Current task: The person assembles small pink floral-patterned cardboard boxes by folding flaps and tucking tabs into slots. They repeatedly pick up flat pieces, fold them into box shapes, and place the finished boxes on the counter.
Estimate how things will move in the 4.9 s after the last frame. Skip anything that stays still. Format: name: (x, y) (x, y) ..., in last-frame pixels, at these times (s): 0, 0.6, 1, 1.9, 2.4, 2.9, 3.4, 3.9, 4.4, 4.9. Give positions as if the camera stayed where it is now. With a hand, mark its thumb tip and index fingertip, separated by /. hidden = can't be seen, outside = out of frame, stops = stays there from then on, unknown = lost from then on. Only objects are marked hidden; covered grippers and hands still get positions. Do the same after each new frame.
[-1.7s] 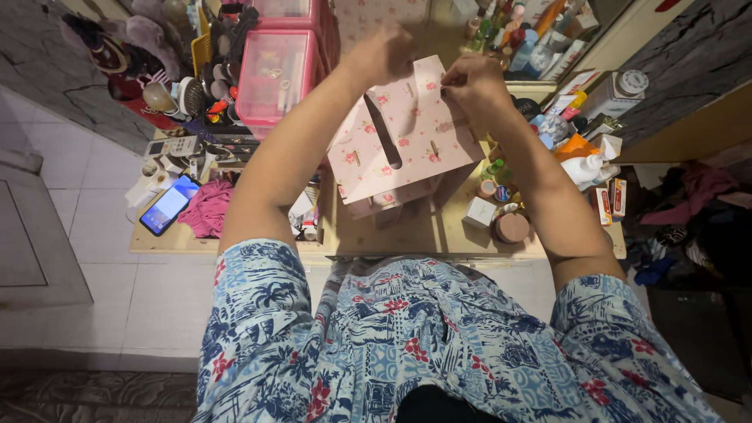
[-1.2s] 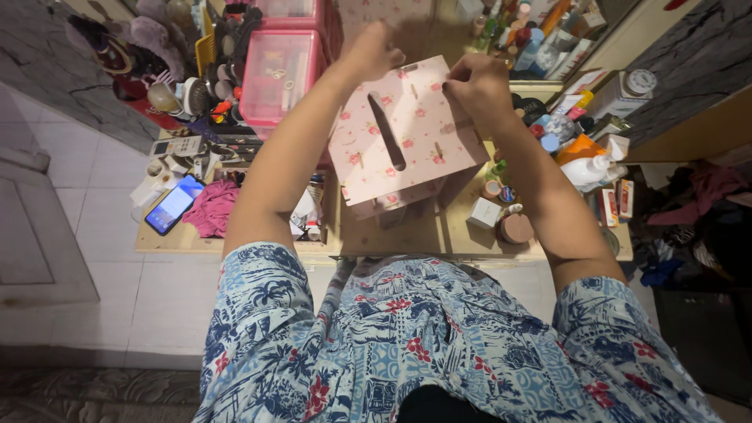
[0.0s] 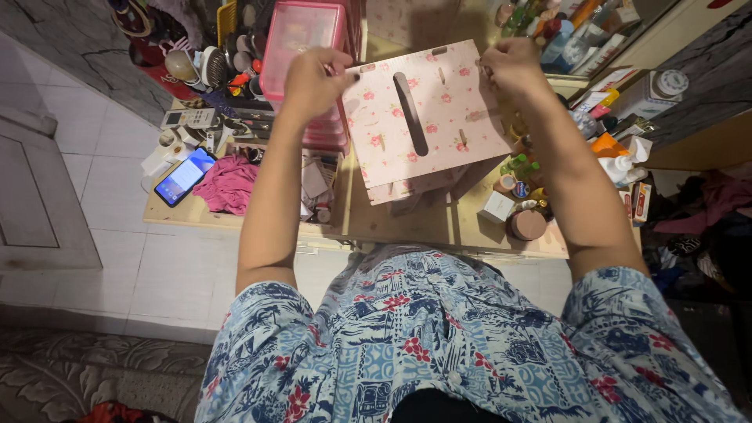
pink floral organizer box: (423, 182) (417, 180) (414, 185) (416, 178) (399, 178) (383, 172) (398, 174) (392, 172) (380, 127) (399, 127)
pink floral panel with long slot: (425, 114) (423, 110) (418, 110) (408, 100) (396, 109) (383, 109) (395, 108) (406, 90) (466, 73) (529, 55)
left hand: (351, 78)/(344, 64) (357, 81)/(356, 70) (455, 150)/(456, 147) (486, 129)/(489, 123) (308, 81)/(305, 77) (312, 110)/(306, 82) (319, 87)/(324, 84) (322, 77)/(328, 73) (324, 108)/(310, 79) (331, 108)/(333, 98)
right hand: (486, 55)/(484, 65) (503, 63)/(502, 63) (523, 61)/(524, 65) (535, 41)/(532, 40) outside/(377, 9) (289, 21)/(286, 22) (447, 47)/(454, 57) (470, 55)/(466, 51) unknown

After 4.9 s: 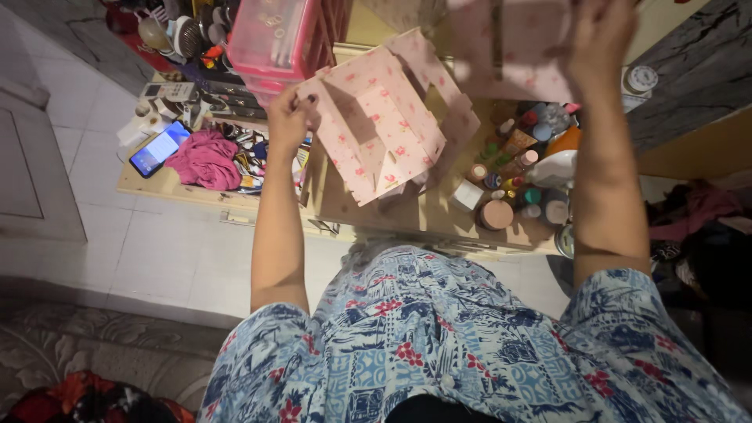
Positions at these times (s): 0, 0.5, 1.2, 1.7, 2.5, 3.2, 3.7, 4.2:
pink floral organizer box: (382, 120) (361, 135) (351, 140) (347, 145) (349, 147) (359, 163) (346, 171) (331, 172)
pink floral panel with long slot: (515, 47) (448, 65) (437, 108) (430, 112) hidden hidden hidden hidden
small pink floral divider panel: (432, 73) (402, 86) (385, 83) (377, 84) (382, 90) (397, 110) (374, 113) (371, 122)
left hand: (310, 99)/(312, 89) (286, 140)/(286, 130) (275, 155)/(273, 145) (273, 169)/(271, 163) (280, 183)/(282, 175) (299, 198)/(301, 174) (282, 217)/(285, 198) (268, 222)/(270, 199)
right hand: (578, 6)/(582, 20) (457, 40)/(456, 31) (438, 77)/(434, 62) (427, 77)/(425, 61) (423, 94)/(419, 80) (376, 195)/(375, 186) (370, 214)/(362, 198) (361, 205)/(361, 204)

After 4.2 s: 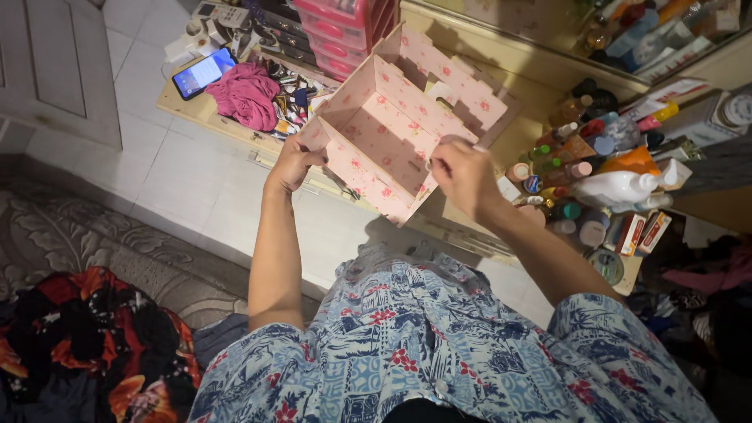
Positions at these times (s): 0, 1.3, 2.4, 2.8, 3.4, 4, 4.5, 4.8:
pink floral organizer box: (397, 123) (348, 143) (460, 121) (468, 102) (466, 98) (460, 106) (464, 116) (475, 115)
small pink floral divider panel: (454, 78) (443, 63) (480, 45) (476, 32) (477, 30) (491, 47) (507, 52) (502, 53)
left hand: (323, 162)/(329, 138) (318, 155)/(319, 147) (425, 82)/(402, 79) (414, 63)/(414, 61) (414, 46)/(404, 60) (439, 34)/(439, 32) (461, 48)/(463, 3) (462, 55)/(468, 1)
right hand: (434, 162)/(436, 160) (491, 64)/(481, 69) (515, 74)/(500, 86) (497, 83)/(485, 88) (532, 41)/(528, 40) (529, 61)/(541, 41) (539, 71)/(538, 62) (540, 69)/(542, 60)

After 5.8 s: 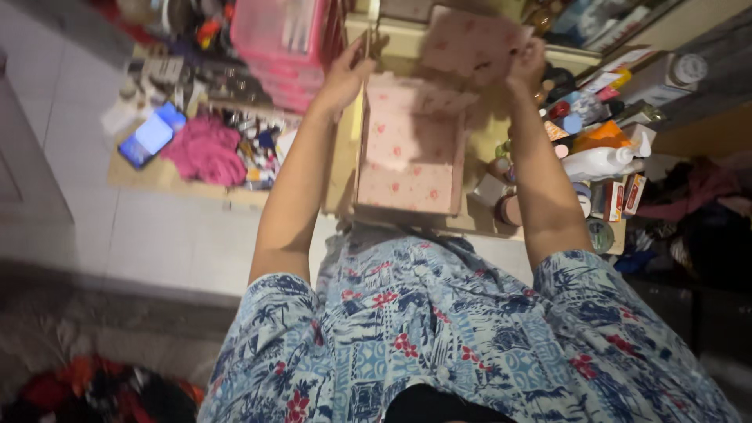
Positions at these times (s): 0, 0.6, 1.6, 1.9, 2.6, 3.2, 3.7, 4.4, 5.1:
pink floral organizer box: (409, 143) (375, 152) (375, 152) (424, 140) (447, 152) (432, 185) (407, 176) (445, 95) (395, 2)
small pink floral divider panel: (475, 45) (497, 52) (525, 74) (523, 71) (486, 102) (484, 109) (482, 117) hidden hidden
left hand: (366, 69)/(361, 43) (344, 116)/(345, 114) (305, 1)/(300, 6) (390, 109)/(372, 75) (378, 121)/(373, 94) (374, 154)/(372, 141) (373, 203)/(365, 185) (382, 43)/(368, 52) outside
right hand: (525, 37)/(526, 35) (534, 60)/(545, 45) (562, 83)/(577, 73) (560, 81)/(574, 68) (501, 102)/(502, 98) (493, 139)/(485, 133) (472, 188)/(475, 172) (510, 59)/(513, 58) outside

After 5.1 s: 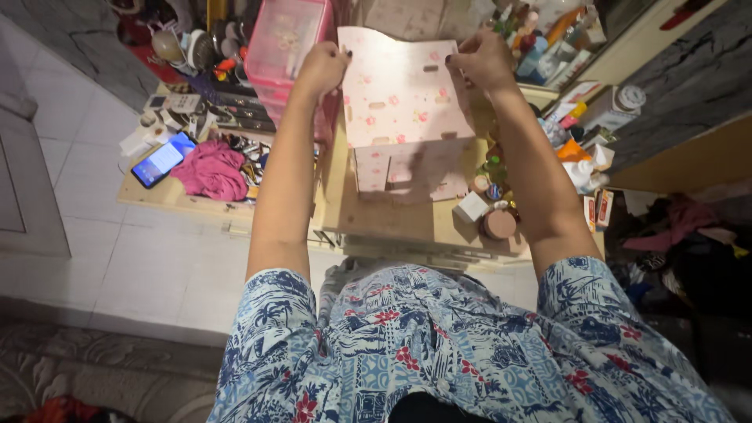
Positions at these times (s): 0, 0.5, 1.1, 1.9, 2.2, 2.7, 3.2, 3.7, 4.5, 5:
pink floral organizer box: (407, 112) (400, 110) (402, 126) (397, 129) (397, 130) (392, 129) (378, 141) (380, 150) (377, 129) (388, 129)
left hand: (349, 53)/(344, 64) (337, 50)/(329, 50) (341, 48)/(345, 48) (300, 50)/(290, 52) (283, 47)/(280, 41) (329, 148)/(339, 138) (331, 153)/(338, 148) (333, 155)/(348, 151) (301, 124)/(309, 113) (261, 49)/(261, 42)
right hand: (451, 57)/(460, 57) (450, 44)/(455, 41) (430, 84)/(437, 84) (430, 90)/(435, 89) (427, 92)/(434, 93) (443, 67)/(443, 66) (308, 30)/(308, 31) (292, 33)/(287, 31) (365, 135)/(363, 134) (373, 131)/(376, 133)

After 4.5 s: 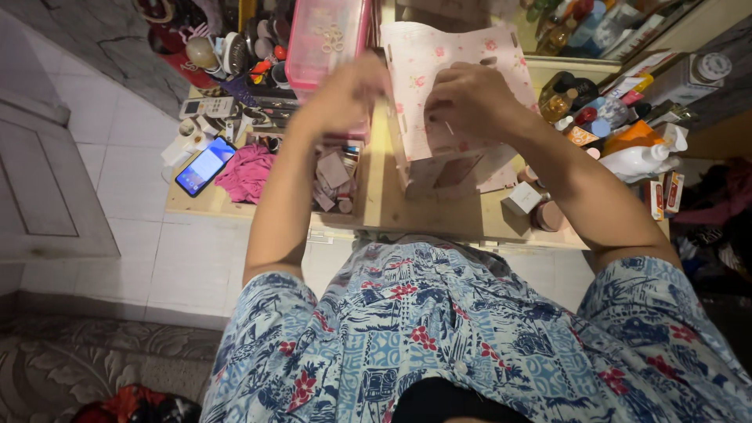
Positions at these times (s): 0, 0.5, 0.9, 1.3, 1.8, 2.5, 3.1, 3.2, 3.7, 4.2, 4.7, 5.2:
pink floral organizer box: (452, 103) (461, 105) (457, 105) (459, 100) (460, 100) (440, 111) (445, 100) (448, 100) (444, 102) (438, 95) (443, 89) (460, 92)
left hand: (371, 103)/(380, 91) (321, 31)/(321, 25) (366, 57)/(372, 52) (440, 148)/(445, 136) (431, 140)/(435, 135) (425, 144)/(430, 140) (430, 144)/(431, 137) (427, 140)/(428, 131) (418, 116)/(421, 104) (334, 53)/(335, 45) (310, 20)/(313, 15) (422, 50)/(424, 38)
right hand: (436, 112)/(433, 111) (440, 109)/(444, 110) (443, 97)/(450, 97) (508, 40)/(504, 41) (441, 17)/(440, 23) (339, 10)/(335, 5) (487, 89)/(490, 84) (487, 88)/(490, 84) (482, 80)/(487, 80) (479, 78)/(476, 73) (492, 91)/(499, 87) (514, 64)/(516, 62)

